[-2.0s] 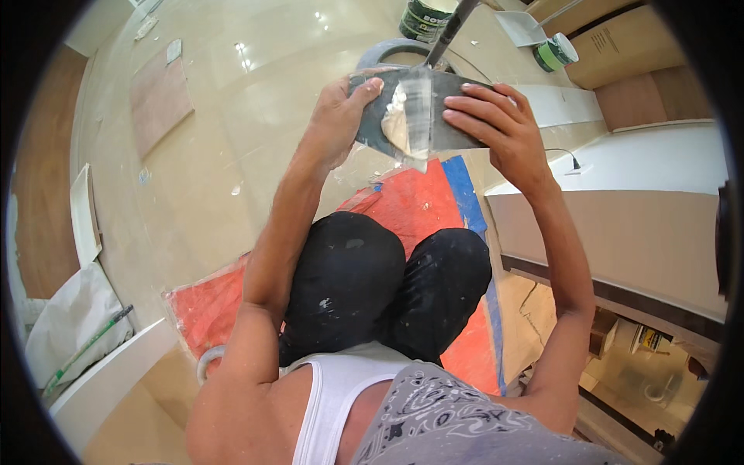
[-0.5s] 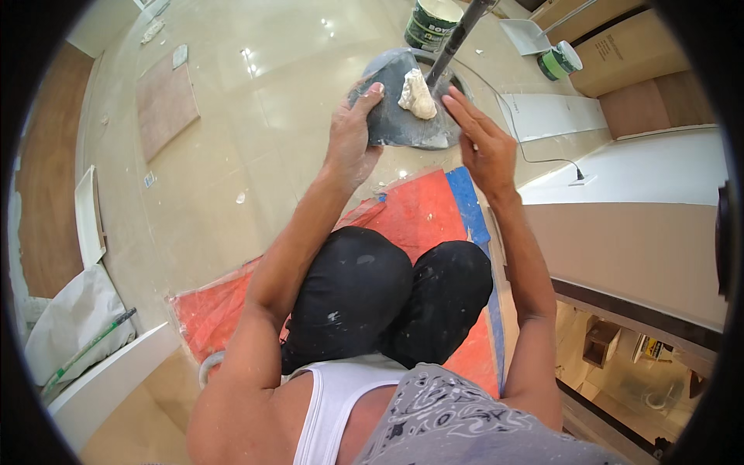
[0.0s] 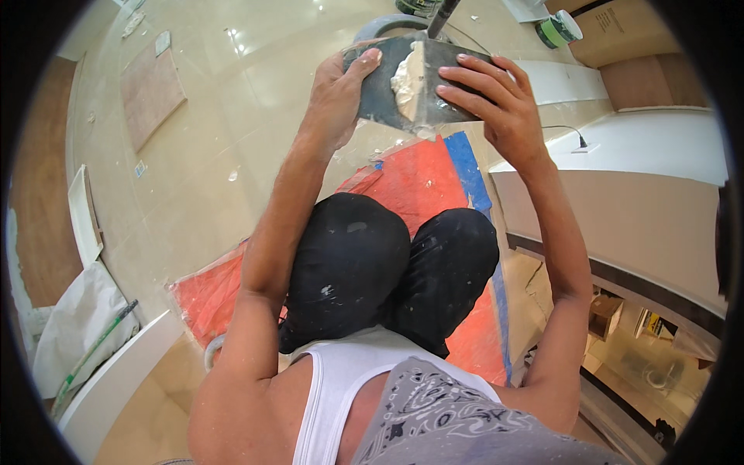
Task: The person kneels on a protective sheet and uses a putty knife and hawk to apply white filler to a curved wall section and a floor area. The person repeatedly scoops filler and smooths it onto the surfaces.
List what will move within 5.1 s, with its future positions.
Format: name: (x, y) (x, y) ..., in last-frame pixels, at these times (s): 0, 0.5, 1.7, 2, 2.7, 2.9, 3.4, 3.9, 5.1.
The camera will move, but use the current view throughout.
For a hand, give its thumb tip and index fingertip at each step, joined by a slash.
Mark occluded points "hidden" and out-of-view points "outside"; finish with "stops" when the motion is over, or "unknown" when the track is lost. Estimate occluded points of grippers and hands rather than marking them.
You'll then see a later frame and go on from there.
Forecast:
wide metal scraper plate (hawk) with white filler: (389, 84) (384, 61) (384, 75) (392, 85) (388, 62) (389, 79) (391, 69) (341, 34) (402, 57)
small dark putty knife blade: (453, 84) (442, 61) (442, 84) (455, 81) (461, 73) (458, 77) (467, 71) (445, 57) (489, 65)
left hand: (375, 49)/(388, 48) (348, 45)/(359, 35) (357, 46)/(373, 44) (373, 51)/(389, 53) (353, 41)/(369, 38) (364, 49)/(381, 48) (358, 48)/(375, 47) (309, 42)/(311, 30) (362, 26)/(391, 23)
right hand: (481, 97)/(449, 88) (456, 86)/(451, 56) (469, 97)/(438, 90) (480, 99)/(450, 87) (475, 86)/(455, 59) (485, 94)/(451, 82) (500, 91)/(470, 69) (452, 74)/(466, 55) (482, 87)/(484, 75)

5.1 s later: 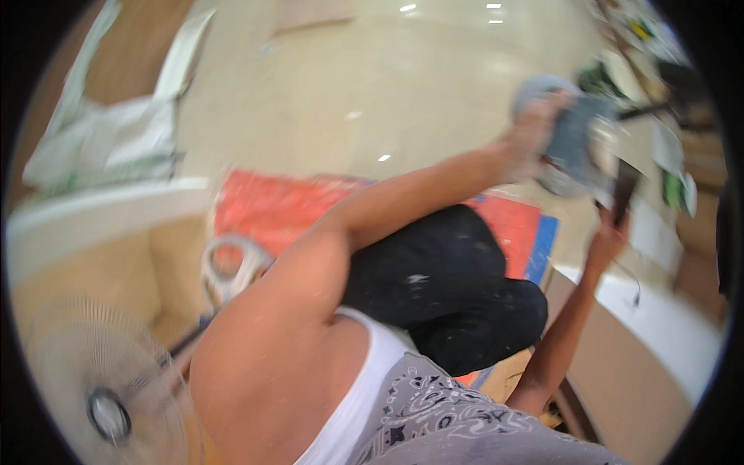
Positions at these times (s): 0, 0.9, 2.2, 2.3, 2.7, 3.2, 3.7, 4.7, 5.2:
wide metal scraper plate (hawk) with white filler: (579, 142) hidden hidden hidden hidden hidden (162, 278) (205, 317) (222, 323)
small dark putty knife blade: (624, 189) (602, 59) hidden hidden hidden hidden (207, 172) (216, 208) (211, 190)
right hand: (607, 203)/(614, 193) (583, 195)/(582, 186) unknown

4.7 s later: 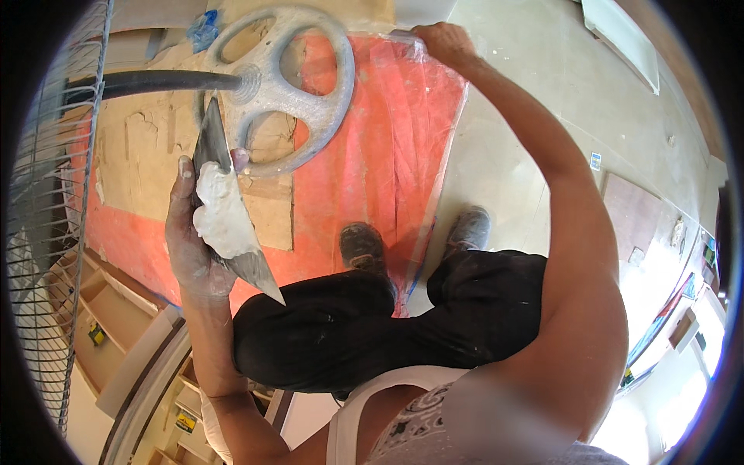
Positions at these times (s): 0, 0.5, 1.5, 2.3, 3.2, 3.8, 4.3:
wide metal scraper plate (hawk) with white filler: (227, 209) (227, 214) (224, 212) (256, 147) (182, 155) (197, 159) (197, 158)
small dark putty knife blade: (403, 35) (436, 34) (415, 41) (418, 115) (379, 65) (412, 40) (417, 35)
left hand: (180, 173)/(211, 148) (177, 181)/(201, 152) (179, 175)/(217, 158) (185, 148)/(225, 113) (133, 176)/(149, 141) (157, 168)/(171, 146) (177, 165)/(168, 145)
right hand: (428, 35)/(414, 31) (465, 42)/(452, 33) (438, 47)/(428, 41) (460, 133)/(406, 134) (393, 82)/(387, 57) (414, 43)/(413, 46) (423, 37)/(418, 39)

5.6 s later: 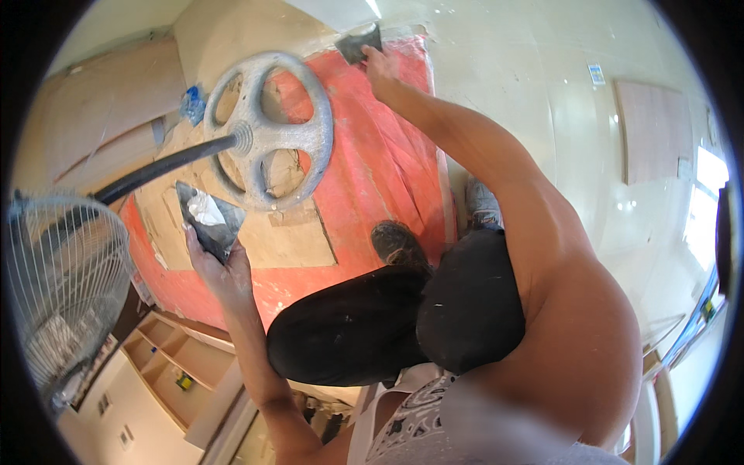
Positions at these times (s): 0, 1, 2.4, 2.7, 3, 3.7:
wide metal scraper plate (hawk) with white filler: (210, 220) (235, 223) (253, 257) (253, 261) (251, 263) (252, 253)
small dark putty knife blade: (359, 44) (259, 168) (384, 45) (372, 36) (378, 44) (365, 37)
left hand: (186, 228)/(193, 216) (200, 233)/(209, 211) (213, 264)/(221, 242) (215, 265)/(223, 246) (214, 266)/(221, 248) (213, 256)/(221, 238)
right hand: (364, 45)/(361, 43) (300, 160)/(255, 179) (390, 45)/(389, 46) (379, 30)/(379, 31) (381, 47)/(383, 48) (370, 27)/(369, 28)

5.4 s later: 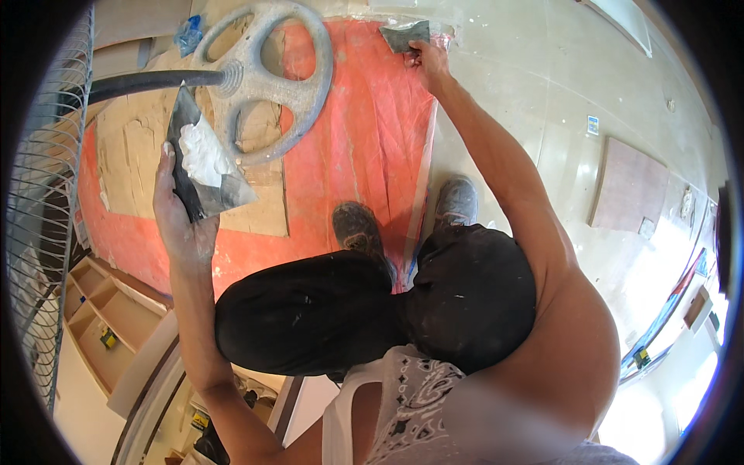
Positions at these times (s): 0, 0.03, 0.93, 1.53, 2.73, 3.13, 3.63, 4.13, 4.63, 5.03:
wide metal scraper plate (hawk) with white filler: (205, 160) (205, 159) (206, 153) (224, 123) (196, 148) (187, 160) (180, 166) (188, 153) (231, 111) (218, 111)
small dark putty knife blade: (405, 36) (407, 34) (397, 7) (208, 92) (412, 27) (441, 22) (436, 14) outside (359, 29) (264, 81)
left hand: (167, 152)/(183, 132) (167, 152)/(183, 132) (174, 143)/(189, 124) (190, 114)/(204, 94) (165, 149)/(173, 122) (166, 163)/(173, 136) (158, 166)/(170, 139) (170, 145)/(184, 121) (204, 112)/(221, 95) (180, 117)/(198, 94)
right hand: (411, 42)/(411, 44) (411, 40)/(410, 42) (402, 14)/(398, 17) (276, 99)/(229, 89) (416, 27)/(415, 28) (444, 21)/(447, 21) (432, 14)/(436, 14) outside (369, 42)/(371, 24) (311, 96)/(272, 75)

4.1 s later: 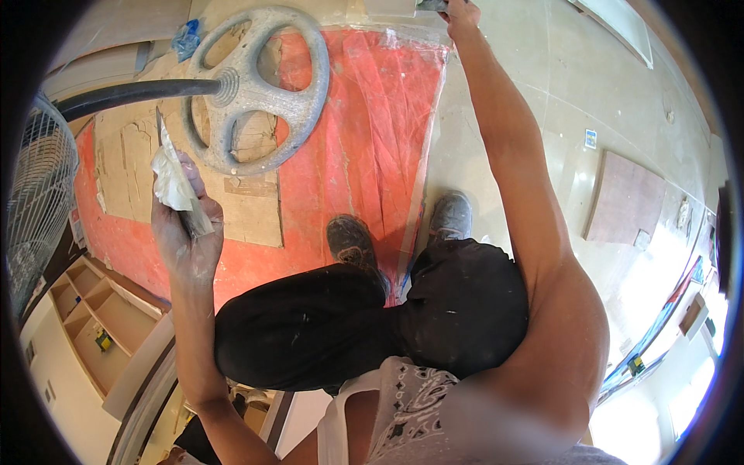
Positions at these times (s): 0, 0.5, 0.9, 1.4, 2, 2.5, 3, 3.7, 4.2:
wide metal scraper plate (hawk) with white filler: (178, 180) (220, 137) (207, 138) (194, 163) (230, 132) (229, 141) (233, 134) (226, 141) (265, 129)
small dark putty knife blade: (431, 5) (353, 46) (253, 106) (524, 68) (494, 33) (477, 48) (505, 45) (489, 105) (525, 134)
left hand: (160, 172)/(173, 147) (193, 138)/(210, 120) (169, 144)/(187, 119) (162, 154)/(179, 130) (193, 122)/(215, 102) (192, 128)/(212, 106) (192, 127)/(210, 105) (191, 128)/(210, 109) (217, 111)/(246, 90)
right hand: outside (363, 60)/(364, 41) (302, 121)/(261, 101) (523, 60)/(529, 68) (497, 26)/(499, 10) (484, 43)/(479, 27) (504, 45)/(504, 32) (493, 105)/(487, 87) (530, 134)/(541, 129)

